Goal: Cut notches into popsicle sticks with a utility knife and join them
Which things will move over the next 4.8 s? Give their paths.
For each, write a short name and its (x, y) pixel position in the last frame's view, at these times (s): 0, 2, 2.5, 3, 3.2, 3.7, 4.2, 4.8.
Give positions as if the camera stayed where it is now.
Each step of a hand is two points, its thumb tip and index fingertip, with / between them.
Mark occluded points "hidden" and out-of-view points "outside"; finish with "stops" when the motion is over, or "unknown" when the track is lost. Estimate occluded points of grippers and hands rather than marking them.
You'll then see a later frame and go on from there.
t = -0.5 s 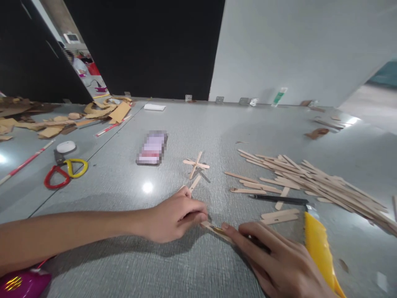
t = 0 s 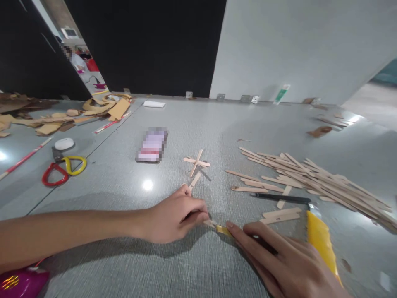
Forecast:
slim gold utility knife: (239, 237) hidden (233, 231) (227, 233) (236, 230) (233, 231) (235, 232) (231, 232)

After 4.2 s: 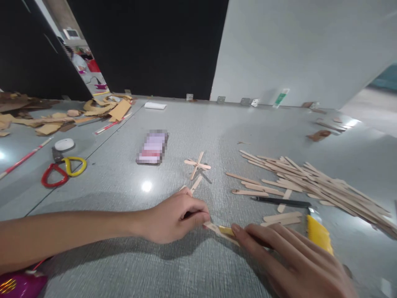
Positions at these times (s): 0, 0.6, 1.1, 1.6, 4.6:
slim gold utility knife: (236, 235) (232, 235) (229, 238) (248, 243) hidden
wooden popsicle stick: (218, 231) (214, 230) (216, 232) (219, 225) (229, 247)
left hand: (210, 216)/(198, 230) (208, 215)/(196, 229) (210, 216)/(196, 229) (212, 212)/(197, 226) (204, 245)/(223, 243)
right hand: (271, 258)/(235, 236) (268, 261)/(232, 237) (278, 278)/(234, 247) (274, 275)/(233, 245) unknown

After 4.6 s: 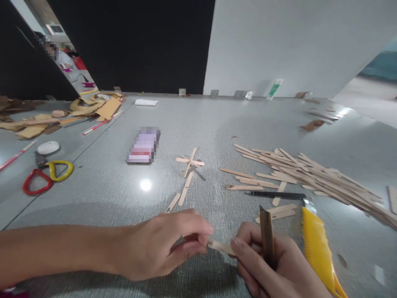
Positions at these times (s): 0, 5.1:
left hand: (197, 246)/(215, 243) (204, 231)/(201, 242)

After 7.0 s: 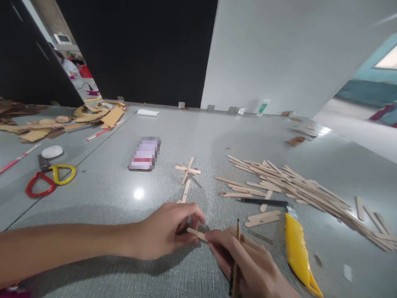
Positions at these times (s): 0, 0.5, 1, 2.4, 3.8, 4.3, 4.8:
slim gold utility knife: (236, 260) (224, 253) (235, 238) (229, 245) (228, 256) (224, 246) (227, 243)
wooden popsicle stick: (200, 235) (202, 233) (210, 232) (210, 224) (204, 222) (204, 219) (205, 219)
left hand: (199, 241)/(200, 230) (197, 240)/(200, 230) (198, 236)/(195, 236) (217, 227)/(207, 223) (211, 214)/(205, 215) (210, 209)/(203, 208) (209, 208)/(202, 209)
right hand: (221, 250)/(204, 241) (225, 241)/(212, 245) (229, 232)/(221, 225) (214, 230)/(209, 227) (226, 245)/(204, 229) (217, 235)/(201, 222) (221, 232)/(202, 220)

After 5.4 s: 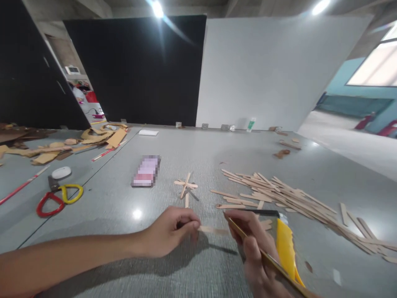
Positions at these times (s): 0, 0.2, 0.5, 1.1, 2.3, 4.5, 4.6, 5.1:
slim gold utility knife: (264, 255) (247, 256) (236, 255) (239, 261) (232, 265) hidden (231, 255) (228, 256)
wooden popsicle stick: (212, 230) (207, 216) (209, 225) (206, 227) (209, 228) (203, 216) (204, 219) (201, 227)
left hand: (202, 222)/(197, 236) (199, 216)/(193, 227) (200, 225)/(200, 236) (205, 244)/(203, 258) (203, 245)/(190, 260) (201, 224)/(197, 232) (203, 231)/(201, 237) (204, 251)/(201, 264)
right hand: (247, 237)/(227, 218) (227, 236)/(219, 226) (221, 238)/(218, 234) (222, 239)/(220, 253) (214, 240)/(215, 259) unknown

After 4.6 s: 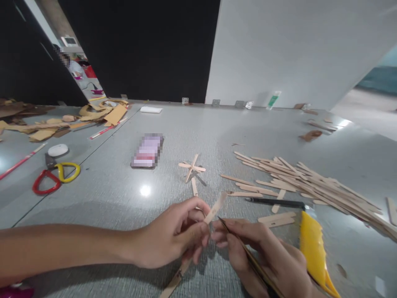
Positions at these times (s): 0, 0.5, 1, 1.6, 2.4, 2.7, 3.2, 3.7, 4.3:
slim gold utility knife: (249, 257) (246, 258) (262, 255) (246, 256) (237, 268) (235, 258) (239, 250) (232, 247) (230, 243)
wooden popsicle stick: (215, 209) (210, 217) (210, 217) (212, 220) (216, 230) (216, 229) (213, 223) (213, 227) (215, 223)
left hand: (213, 223)/(210, 229) (213, 245)/(209, 259) (213, 246)/(203, 258) (207, 248)/(196, 255) (205, 260)/(215, 271) (209, 261)/(216, 269) (209, 252)/(210, 262) (212, 257)/(206, 261) (211, 252)/(208, 257)
right hand: (232, 233)/(226, 228) (227, 234)/(222, 241) (234, 226)/(222, 220) (225, 229)/(216, 221) (234, 250)/(223, 265) (232, 243)/(221, 248) (235, 239)/(219, 228) (233, 249)/(212, 223) (230, 242)/(213, 220)

